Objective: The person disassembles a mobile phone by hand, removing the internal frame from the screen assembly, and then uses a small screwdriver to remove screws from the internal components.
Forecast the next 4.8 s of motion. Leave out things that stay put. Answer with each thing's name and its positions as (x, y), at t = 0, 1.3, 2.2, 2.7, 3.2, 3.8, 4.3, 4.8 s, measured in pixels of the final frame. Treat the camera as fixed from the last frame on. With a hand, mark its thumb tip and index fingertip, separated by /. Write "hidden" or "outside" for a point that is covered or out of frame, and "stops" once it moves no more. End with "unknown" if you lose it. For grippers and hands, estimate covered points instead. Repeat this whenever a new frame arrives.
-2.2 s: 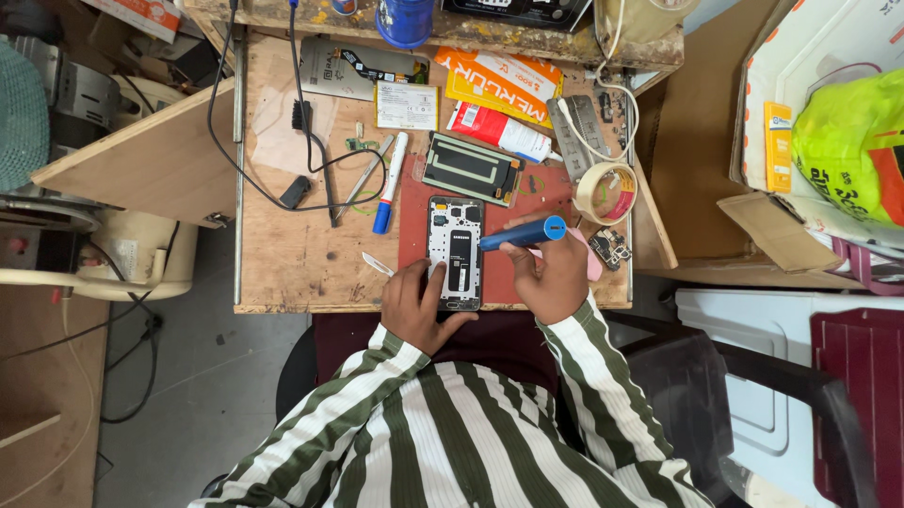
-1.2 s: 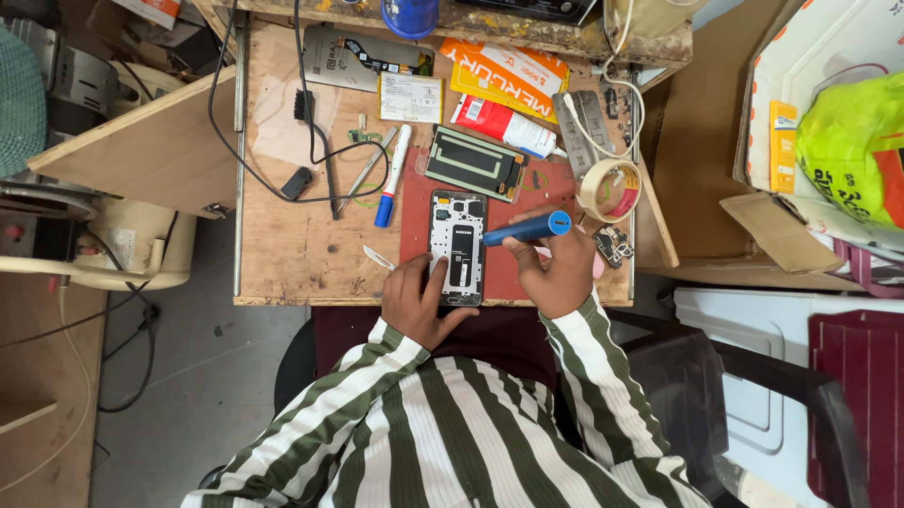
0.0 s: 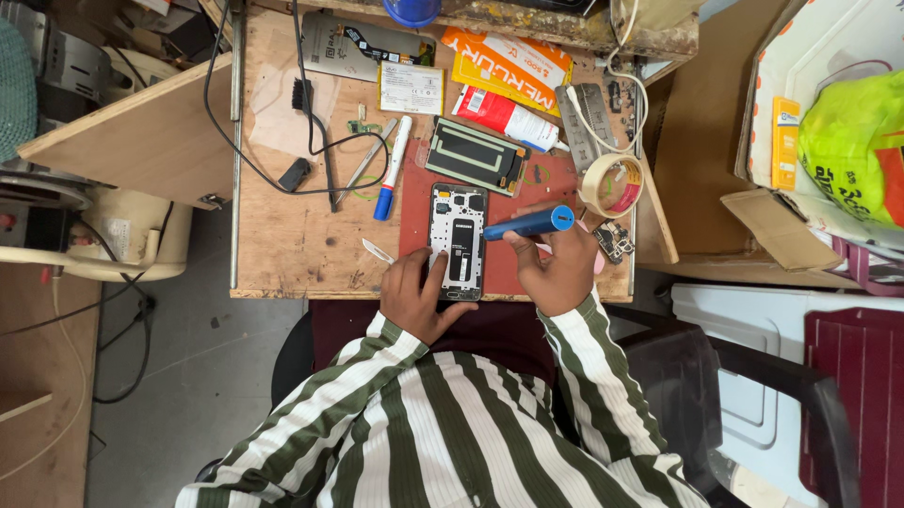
blue electric screwdriver: (531, 224) (527, 226) (525, 222) (527, 220) (561, 223) (556, 228) (563, 224) (501, 218)
left hand: (475, 306)/(441, 253) (474, 307)/(440, 253) (475, 305)/(439, 252) (475, 306)/(440, 252) (457, 266)/(446, 243) (421, 245)/(424, 238) (419, 239)/(416, 233) (400, 249)/(413, 227)
right hand: (512, 230)/(522, 214) (506, 233)/(522, 216) (503, 228)/(525, 218) (505, 228)/(530, 219) (541, 231)/(565, 211) (533, 238)/(558, 216) (543, 232)/(566, 212) (478, 228)/(503, 208)

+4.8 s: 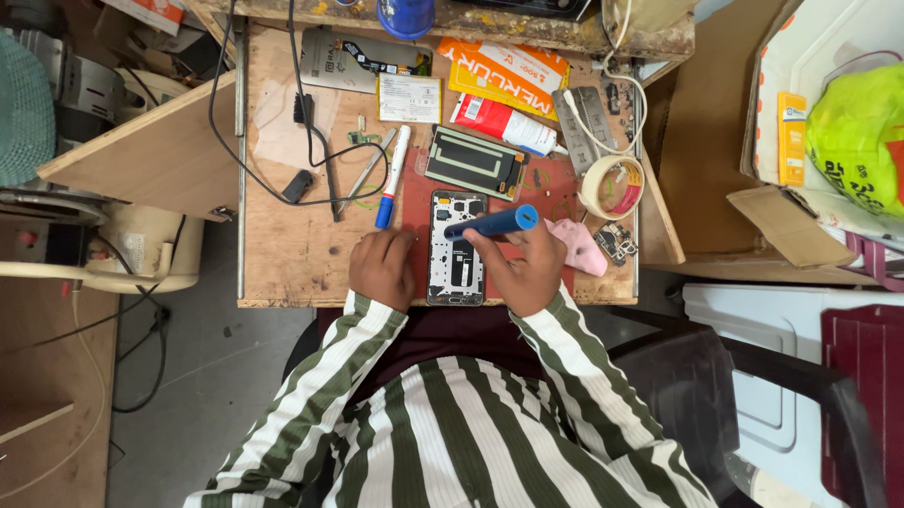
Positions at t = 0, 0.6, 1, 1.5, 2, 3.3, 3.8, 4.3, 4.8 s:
blue electric screwdriver: (494, 224) (477, 213) (473, 214) (456, 212) (455, 205) (455, 206) (482, 205) (500, 213) (505, 220)
left hand: (399, 257)/(411, 235) (426, 276)/(425, 264) (428, 277)/(427, 265) (427, 276)/(426, 264) (427, 274)/(426, 261) (427, 272)/(426, 260) (424, 265)/(417, 253) (425, 259)/(422, 254) (411, 247)/(407, 242)
right hand: (473, 235)/(496, 215) (456, 224)/(478, 206) (452, 226)/(477, 212) (438, 228)/(453, 208) (436, 220)/(452, 206) (435, 221)/(452, 204) (458, 219)/(477, 199) (483, 226)/(501, 210) (486, 234)/(506, 216)

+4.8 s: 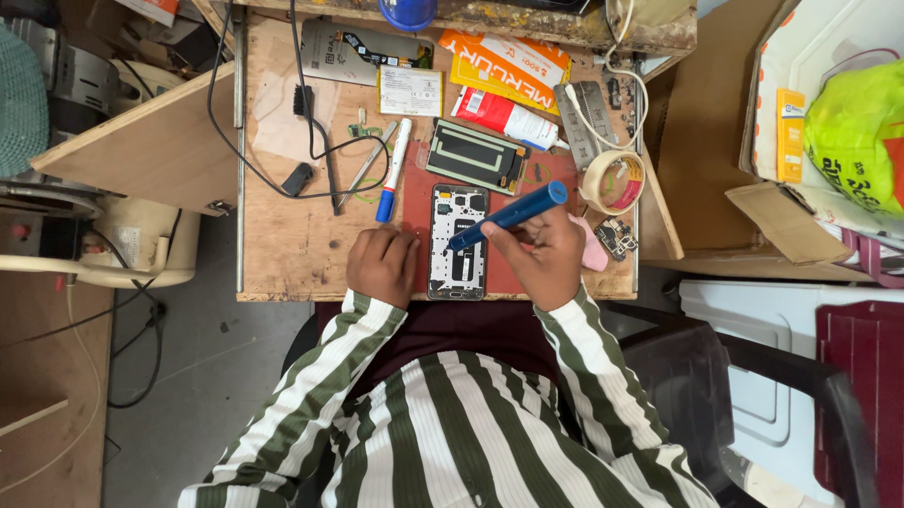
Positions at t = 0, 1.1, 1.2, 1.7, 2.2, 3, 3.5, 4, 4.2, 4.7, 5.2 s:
blue electric screwdriver: (510, 214) (477, 230) (478, 230) (467, 239) (458, 246) (456, 252) (458, 248) (458, 250) (466, 247) (489, 239) (520, 230)
left hand: (413, 242)/(410, 236) (422, 260)/(418, 249) (421, 260)/(418, 250) (421, 260)/(419, 249) (423, 260)/(419, 251) (423, 261)/(420, 251) (424, 261)/(419, 251) (424, 261)/(421, 252) (424, 261)/(421, 252) (429, 260)/(427, 252) (418, 245)/(416, 240)
right hand: (490, 229)/(510, 210) (457, 244)/(475, 224) (458, 244)/(476, 224) (449, 254)/(464, 229) (443, 259)/(458, 235) (443, 264)/(458, 240) (442, 263)/(458, 238) (442, 262)/(458, 239) (449, 259)/(466, 235) (470, 256)/(487, 228) (497, 244)/(514, 223)

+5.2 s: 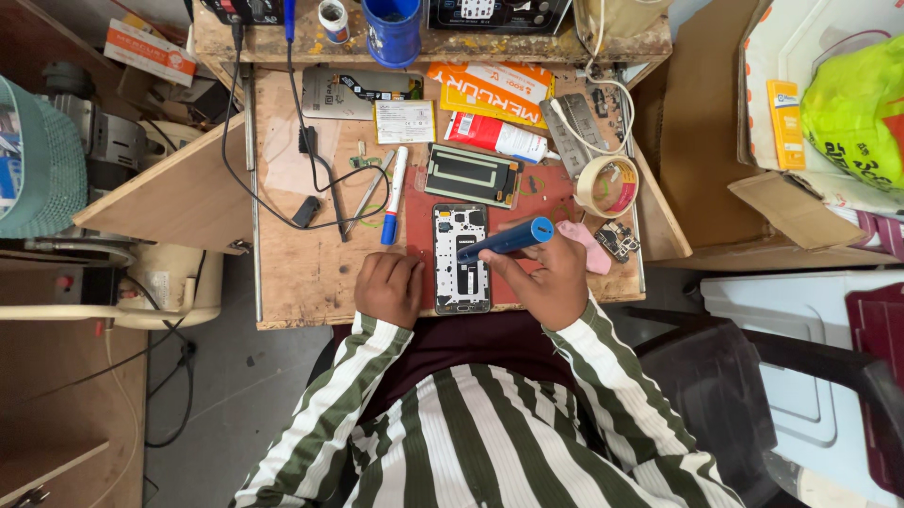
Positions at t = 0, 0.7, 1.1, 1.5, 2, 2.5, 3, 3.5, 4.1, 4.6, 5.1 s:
blue electric screwdriver: (508, 240) (522, 241) (536, 242) (532, 246) (527, 247) (530, 254) (526, 256) (519, 257) stops
black and white phone frame: (462, 258) (462, 258) (462, 258) (461, 249) (457, 222) stops
left hand: (418, 265)/(416, 260) (405, 272)/(407, 262) (435, 319)/(406, 298) (446, 306)/(421, 288) (445, 278)/(422, 280) (441, 283)/(425, 271) (437, 286)/(427, 272) (437, 286)/(427, 272) (435, 283)/(426, 273) stops
right hand: (488, 256)/(502, 234) (502, 253)/(519, 232) (515, 253)/(533, 234) (514, 255)/(533, 232) (509, 260)/(522, 237) (510, 264)/(525, 242) (507, 267)/(521, 246) (502, 269)/(519, 252) stops

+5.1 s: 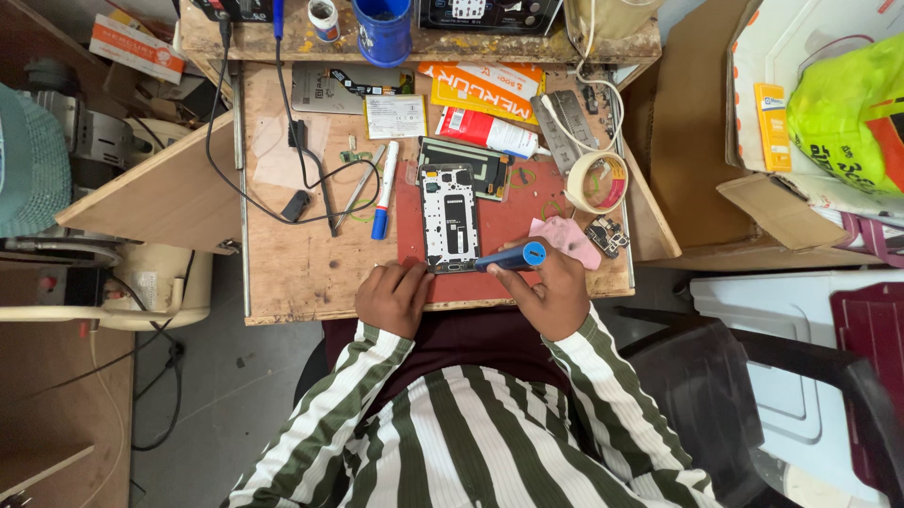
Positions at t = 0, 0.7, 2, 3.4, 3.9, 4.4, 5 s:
blue electric screwdriver: (513, 257) (540, 243) (535, 244) (566, 233) stops
left hand: (427, 275)/(420, 265) (428, 276)/(423, 265) (428, 275)/(423, 262) (475, 269)/(475, 261) (471, 267)/(473, 259) (469, 271)/(475, 264) (476, 271)/(474, 261)
right hand: (496, 268)/(511, 251) (522, 252)/(540, 231) (516, 254)/(537, 226) (544, 241)/(561, 223) stops

